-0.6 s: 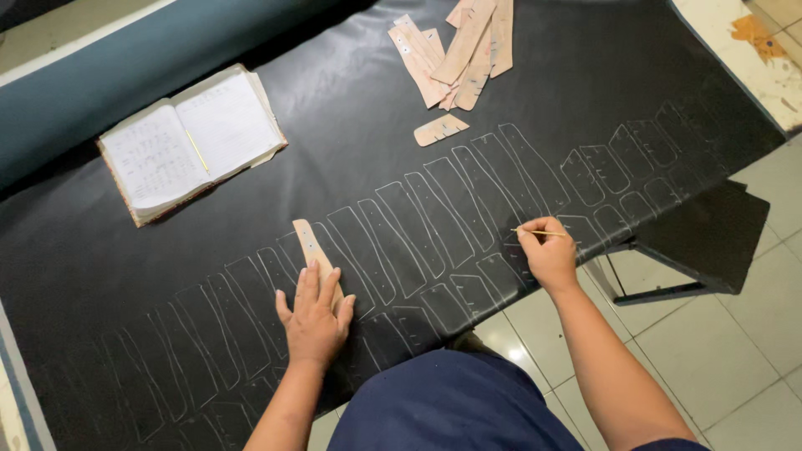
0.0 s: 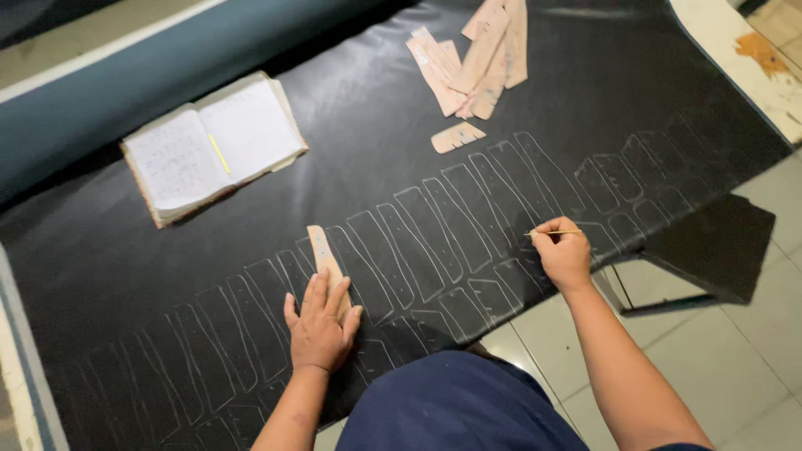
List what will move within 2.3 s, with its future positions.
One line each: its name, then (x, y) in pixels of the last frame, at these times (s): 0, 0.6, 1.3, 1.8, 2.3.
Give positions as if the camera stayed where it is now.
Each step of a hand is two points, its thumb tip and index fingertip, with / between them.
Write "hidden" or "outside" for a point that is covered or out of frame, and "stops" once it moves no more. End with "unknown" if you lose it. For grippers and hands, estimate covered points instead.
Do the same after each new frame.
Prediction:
thin gold marking pen: (554, 233) (479, 167) (475, 181) (520, 250) (515, 259)
right hand: (535, 230)/(538, 230) (464, 166)/(467, 165) (457, 183)/(460, 182) (503, 252)/(505, 248) (497, 260)/(497, 255)

